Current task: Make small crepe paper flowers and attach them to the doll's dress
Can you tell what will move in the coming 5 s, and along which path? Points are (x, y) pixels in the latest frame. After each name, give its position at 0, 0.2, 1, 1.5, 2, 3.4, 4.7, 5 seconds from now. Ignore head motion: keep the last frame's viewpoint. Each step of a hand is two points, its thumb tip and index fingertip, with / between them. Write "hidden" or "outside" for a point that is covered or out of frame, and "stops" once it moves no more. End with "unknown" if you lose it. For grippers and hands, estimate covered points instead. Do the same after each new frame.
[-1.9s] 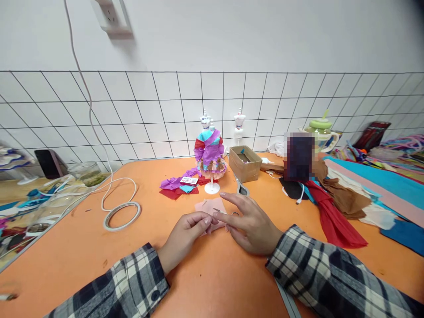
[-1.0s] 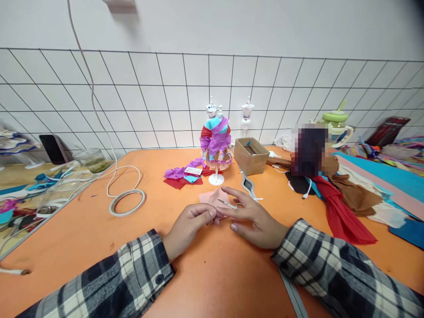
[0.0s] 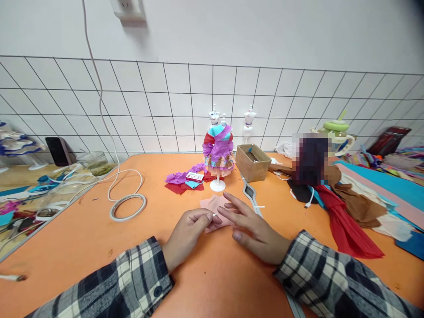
small pink crepe paper flower: (215, 220) (218, 222) (232, 228) (234, 228) (234, 228) (230, 223) stops
left hand: (214, 215)/(220, 226) (217, 219)/(220, 230) (226, 228)/(232, 235) (230, 240)/(233, 242) (227, 236)/(229, 239) (223, 220)/(223, 219) (226, 221)/(228, 224) (226, 222)/(228, 227)
right hand: (233, 237)/(220, 210) (234, 224)/(222, 208) (238, 209)/(249, 177) (266, 161)/(269, 147) (268, 173)/(266, 155) (238, 223)/(234, 189) (232, 221)/(228, 223) (233, 222)/(228, 222)

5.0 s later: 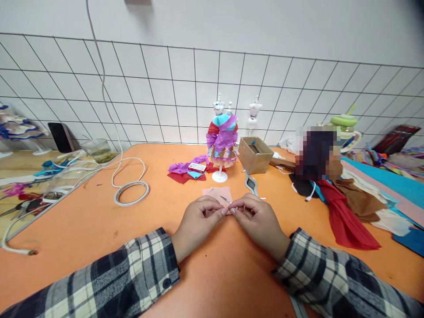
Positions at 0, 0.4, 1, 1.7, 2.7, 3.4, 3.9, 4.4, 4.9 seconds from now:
small pink crepe paper flower: (228, 210) (225, 211) (225, 214) (226, 212) (221, 206) (220, 205) (218, 205) (227, 212) (230, 239)
left hand: (227, 210)/(228, 215) (225, 210)/(225, 215) (221, 213)/(223, 217) (225, 211)/(227, 216) (223, 205)/(223, 210) (224, 205)/(222, 207) (221, 206)/(220, 210) (227, 214)/(226, 218) (236, 239)/(234, 244)
right hand: (234, 210)/(229, 210) (233, 214)/(224, 211) (233, 215)/(226, 214) (235, 215)/(224, 210) (238, 220)/(222, 204) (240, 219)/(221, 205) (236, 221)/(218, 209) (242, 211)/(233, 205) (235, 230)/(226, 225)

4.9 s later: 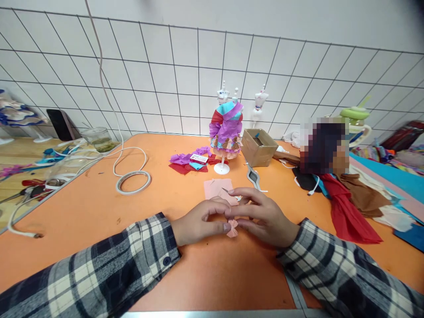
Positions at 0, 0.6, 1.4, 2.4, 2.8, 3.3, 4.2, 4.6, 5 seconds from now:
small pink crepe paper flower: (232, 228) (232, 215) (233, 207) (232, 199) (234, 190) (229, 111) (231, 114) (231, 116) (235, 113)
doll mannequin in colorful crepe dress: (226, 130) (226, 130) (226, 130) (226, 130) (226, 130) (219, 137) (222, 140) stops
left hand: (238, 228)/(235, 233) (230, 202)/(232, 206) (231, 206)/(231, 211) (229, 201)/(227, 205) (218, 188)/(220, 184) (213, 168)/(216, 163) (220, 165)/(221, 170) stops
right hand: (237, 220)/(228, 214) (236, 214)/(236, 215) (233, 205)/(235, 208) (237, 196)/(236, 196) (240, 186)/(239, 191) (237, 104)/(242, 112) (236, 109)/(245, 119) (236, 113)/(248, 117) (239, 111)/(251, 116)

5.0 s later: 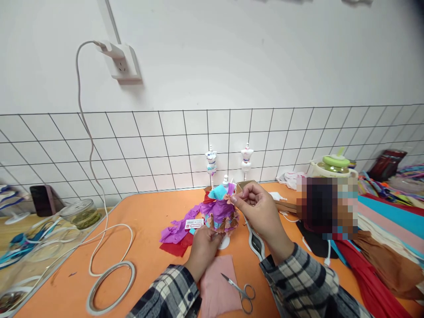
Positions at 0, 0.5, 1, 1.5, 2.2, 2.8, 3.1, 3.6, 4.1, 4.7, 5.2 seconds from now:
pink crepe paper sheet: (219, 286) (219, 286) (219, 286) (219, 286) (219, 286) (219, 286) (219, 286) (222, 302) (227, 303) (228, 296) (205, 272)
small silver scissors: (240, 291) (240, 291) (240, 291) (240, 291) (240, 291) (240, 291) (240, 291) (251, 281) hidden hidden (257, 299)
left hand: (221, 234)/(221, 242) (221, 236)/(221, 245) (221, 236)/(221, 246) (222, 236)/(224, 242) (222, 234)/(223, 240) (215, 235)/(213, 229) (215, 260)/(213, 249) (209, 274)/(202, 277) (222, 287)/(216, 265) (222, 302)/(224, 293) (209, 288)/(208, 276)
right hand: (232, 196)/(245, 198) (235, 200)/(235, 201) (237, 198)/(230, 197) (238, 197)/(230, 196) (241, 196)/(238, 190) (246, 280)/(239, 276) (246, 297)/(239, 284) (260, 279)/(256, 276) (232, 313)/(232, 314) (250, 310)/(251, 302) (259, 281)/(254, 274)

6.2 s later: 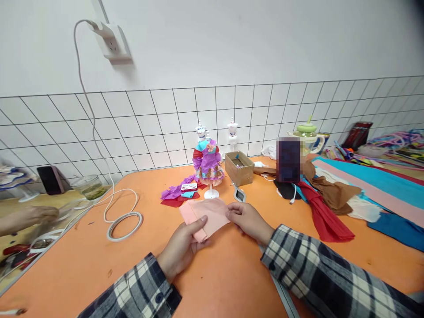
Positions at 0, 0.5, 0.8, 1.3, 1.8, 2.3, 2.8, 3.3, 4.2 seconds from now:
pink crepe paper sheet: (205, 217) (198, 215) (196, 215) (191, 204) (191, 212) (200, 214) (199, 214) (200, 215) (196, 215)
small silver scissors: (229, 212) (230, 212) (229, 212) (230, 211) (220, 242) (221, 245) (220, 239) (221, 237) (223, 238)
left hand: (208, 219)/(211, 218) (201, 219)/(201, 215) (199, 219)/(197, 213) (191, 213)/(190, 211) (194, 216)/(194, 210) (205, 219)/(208, 207) (203, 221)/(201, 211) (207, 222)/(204, 217) (208, 223)/(204, 215)
right hand: (227, 213)/(222, 213) (235, 215)/(232, 218) (238, 216)/(234, 216) (241, 214)/(236, 214) (217, 258)/(217, 249) (213, 257)/(215, 250) (214, 253)/(217, 246) (215, 249)/(218, 244) (215, 247)/(218, 245)

